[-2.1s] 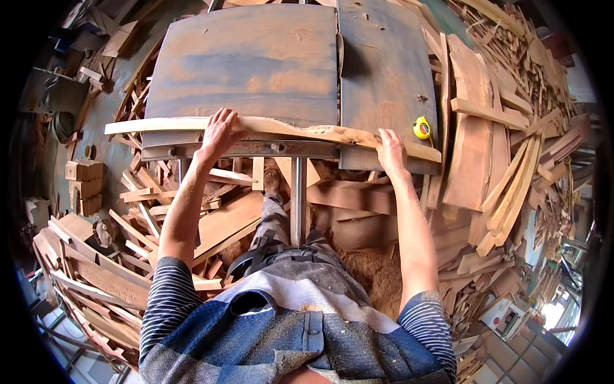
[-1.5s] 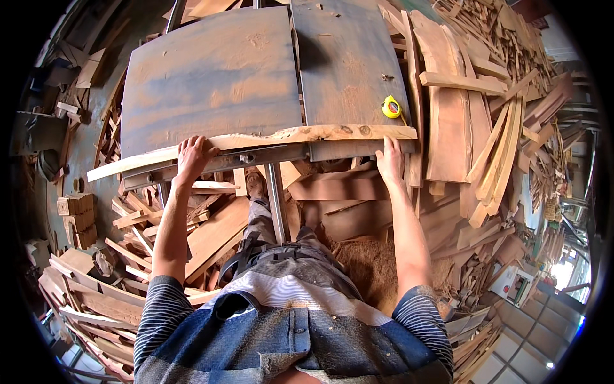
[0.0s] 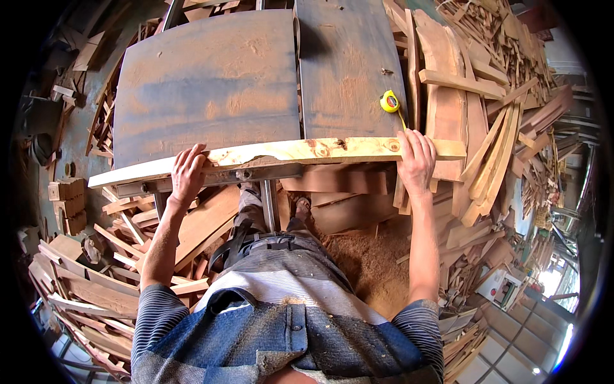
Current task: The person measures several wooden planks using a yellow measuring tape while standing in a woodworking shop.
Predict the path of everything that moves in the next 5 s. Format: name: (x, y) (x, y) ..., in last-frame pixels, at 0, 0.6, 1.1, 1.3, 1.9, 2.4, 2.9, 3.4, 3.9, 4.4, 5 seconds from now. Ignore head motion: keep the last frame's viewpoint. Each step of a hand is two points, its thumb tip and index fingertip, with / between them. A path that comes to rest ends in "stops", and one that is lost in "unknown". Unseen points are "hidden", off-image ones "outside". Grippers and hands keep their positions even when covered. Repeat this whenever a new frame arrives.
long knotty wooden plank: (283, 152) (266, 139) (264, 143) (266, 142) (269, 139) (265, 140) (266, 140) (258, 140) (260, 145) (239, 145) (235, 149)
left hand: (201, 165)/(202, 157) (238, 153)/(241, 136) (236, 157)/(235, 139) (236, 156)/(234, 139) (190, 160)/(185, 141) (179, 163)/(174, 144) (175, 164)/(175, 146) (183, 162)/(179, 142) (191, 165)/(191, 149) (200, 157)/(198, 143) (198, 161)/(196, 150)
right hand: (409, 151)/(402, 132) (397, 162)/(407, 146) (334, 233)/(339, 224) (334, 232)/(339, 224) (328, 245)/(330, 248) (330, 231)/(333, 224) (332, 241)/(333, 244) (331, 238)/(330, 236) (333, 238)/(332, 239) (336, 232)/(338, 226) (327, 201)/(328, 192)

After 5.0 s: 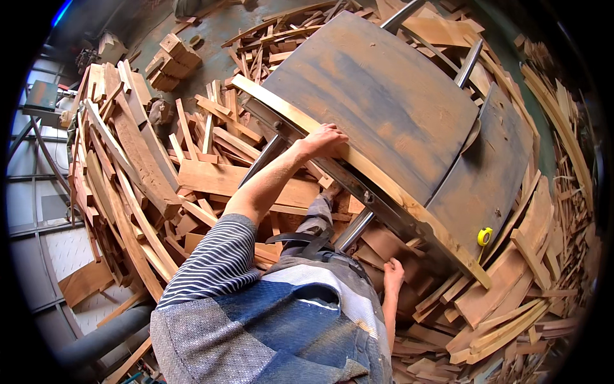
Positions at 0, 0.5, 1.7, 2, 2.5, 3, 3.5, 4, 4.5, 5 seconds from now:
long knotty wooden plank: (374, 174) (356, 173) (369, 51) (338, 122) (360, 161) (350, 168) stops
yellow tape measure: (485, 236) (485, 236) (485, 236) (485, 236) (485, 236) (485, 236) (469, 241) (393, 259) (320, 156) (320, 154)
left hand: (336, 150)/(341, 142) (331, 168)/(341, 148) (380, 36)/(493, 87) (348, 105)/(349, 103) (370, 166)/(366, 178) (326, 172)/(327, 164) (379, 229)/(378, 215) (412, 259)/(405, 254) (346, 159)/(336, 156) (342, 155)/(329, 151)
right hand: (386, 264)/(391, 259) (441, 258)/(432, 245) (391, 253)/(423, 227) (414, 256)/(432, 244) (451, 254)/(461, 238) (464, 238)/(477, 231) (475, 232)/(479, 231) (403, 258)/(405, 253) (463, 275)/(464, 273) (463, 271)/(461, 270)

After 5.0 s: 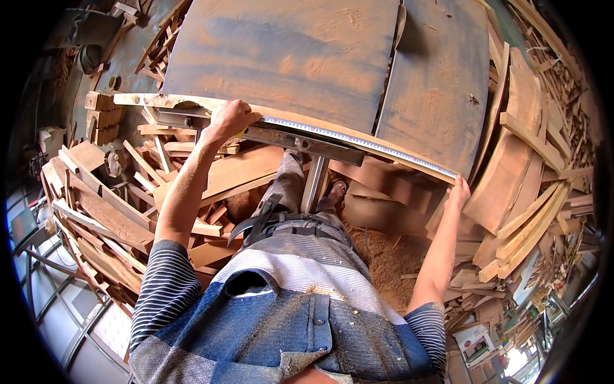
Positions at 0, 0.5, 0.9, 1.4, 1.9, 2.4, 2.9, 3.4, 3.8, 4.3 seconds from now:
yellow tape measure: (238, 127) (239, 128) (240, 128) (243, 134) (267, 160) (208, 168) (153, 138) (144, 132) (159, 123) (168, 119)
left hand: (257, 116)/(245, 119) (259, 115)/(246, 120) (260, 116)/(249, 120) (261, 121)/(252, 123) (291, 161)/(285, 157) (229, 154)/(226, 154) (178, 125)/(173, 128) (167, 127)/(163, 131) (181, 110)/(176, 115) (190, 106)/(185, 108)
right hand: (459, 175)/(457, 175) (345, 132)/(347, 133) (346, 129)/(347, 131) (347, 130)/(349, 130) (344, 138)/(348, 140) (351, 180)/(356, 172) (326, 149)/(330, 136) (305, 147)/(301, 133) (303, 134)/(300, 125) (300, 132)/(302, 123)

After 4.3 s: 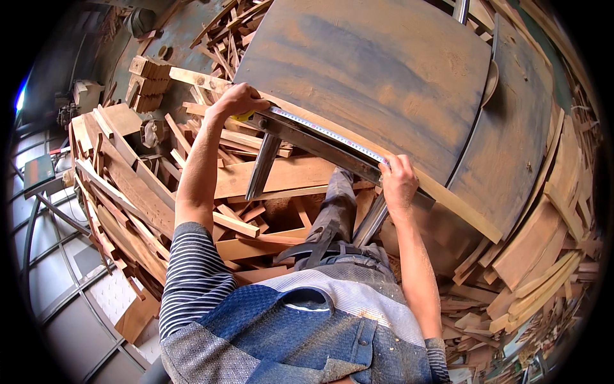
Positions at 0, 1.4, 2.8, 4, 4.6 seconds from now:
long knotty wooden plank: (341, 131) (341, 131) (378, 149) (392, 121) (417, 95)
yellow tape measure: (244, 114) (383, 232) (504, 257) (488, 213) (513, 203)
sliding metal saw table: (369, 72) (369, 72) (387, 65) (393, 42) (410, 22)
left hand: (267, 105)/(259, 104) (403, 217)/(399, 212) (355, 156)/(359, 138) (367, 122)/(375, 101) (406, 102)/(415, 84)
right hand: (383, 166)/(387, 158) (405, 233)/(411, 225) (508, 265)/(510, 254) (488, 202)/(499, 191) (515, 193)/(524, 181)

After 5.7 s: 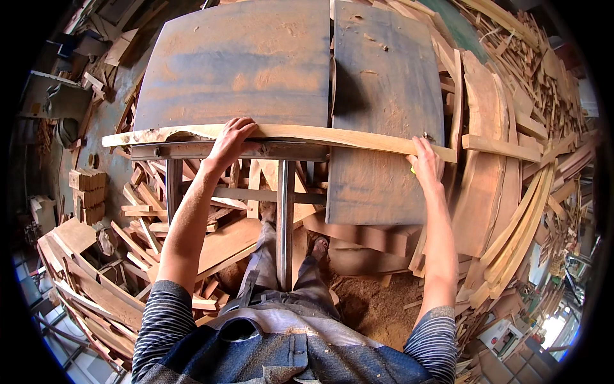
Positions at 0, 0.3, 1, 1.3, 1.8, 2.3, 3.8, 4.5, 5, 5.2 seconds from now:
long knotty wooden plank: (283, 132) (282, 114) (222, 89) (221, 113) (222, 160) (219, 187) (198, 201) (205, 227) (248, 224) (247, 226)
yellow tape measure: (413, 170) (414, 151) (414, 212) (379, 283) (327, 326) (334, 321) (355, 269) (356, 306) (368, 337) (365, 339)
sliding metal saw table: (238, 65) (240, 54) (252, 35) (246, 54) (238, 92) (240, 112) (218, 124) (214, 134) stops
short smooth wooden batten: hidden hidden (413, 151) (408, 245) (356, 317) (362, 324) (406, 358) stops
left hand: (256, 146)/(255, 126) (258, 127)/(256, 108) (261, 99)/(259, 82) (249, 121)/(248, 102) (241, 169)/(240, 147) (235, 199)/(229, 172) (233, 215)/(227, 200) (246, 239)/(250, 231) (292, 256)/(299, 252) (292, 257)/(300, 252)
right hand: (411, 156)/(416, 137) (410, 141)/(415, 122) (414, 189)/(429, 186) (388, 264)/(393, 267) (338, 316)/(333, 319) (349, 316)/(342, 317) (358, 250)/(366, 237) (360, 287)/(363, 264) (373, 321)/(378, 303) (371, 322)/(374, 307)

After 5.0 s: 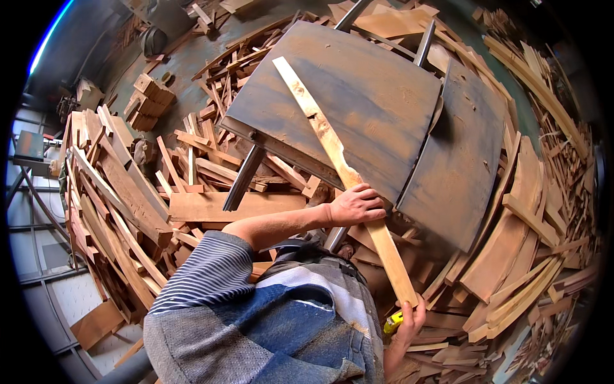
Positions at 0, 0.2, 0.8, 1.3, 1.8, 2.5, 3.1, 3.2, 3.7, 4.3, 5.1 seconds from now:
long knotty wooden plank: (347, 175) (345, 176) (374, 162) (390, 157) (408, 131) (367, 77) (375, 131) (382, 150) (305, 172) (251, 40) hidden
yellow tape measure: (393, 322) (389, 323) (440, 285) (447, 237) (471, 194) (474, 183) (445, 227) (429, 217) (355, 207) (369, 273) (472, 306)
sliding metal saw table: (341, 101) (341, 101) (341, 101) (353, 101) (352, 102) (352, 96) (349, 92) (349, 92) (349, 92) (349, 92) (362, 96)
short notched wooden piece: hidden hidden hidden hidden hidden (473, 145) (453, 185) (436, 170) (321, 177) (269, 36) hidden
left hand: (370, 216)/(381, 212) (369, 217)/(380, 214) (323, 135)/(337, 122) (341, 128)/(348, 112) (360, 113)/(361, 100) (365, 84)/(359, 78) (368, 125)/(373, 137) (376, 146)/(381, 157) (318, 170)/(317, 149) (277, 55)/(267, 47) (322, 144)/(317, 134)
right hand: (406, 303)/(413, 292) (404, 304)/(408, 294) (455, 273)/(457, 268) (444, 223)/(457, 206) (468, 181)/(475, 167) (476, 168)/(484, 164) (458, 195)/(443, 194) (437, 184)/(426, 185) (338, 175)/(347, 162) (373, 250)/(375, 246) (490, 310)/(483, 302)

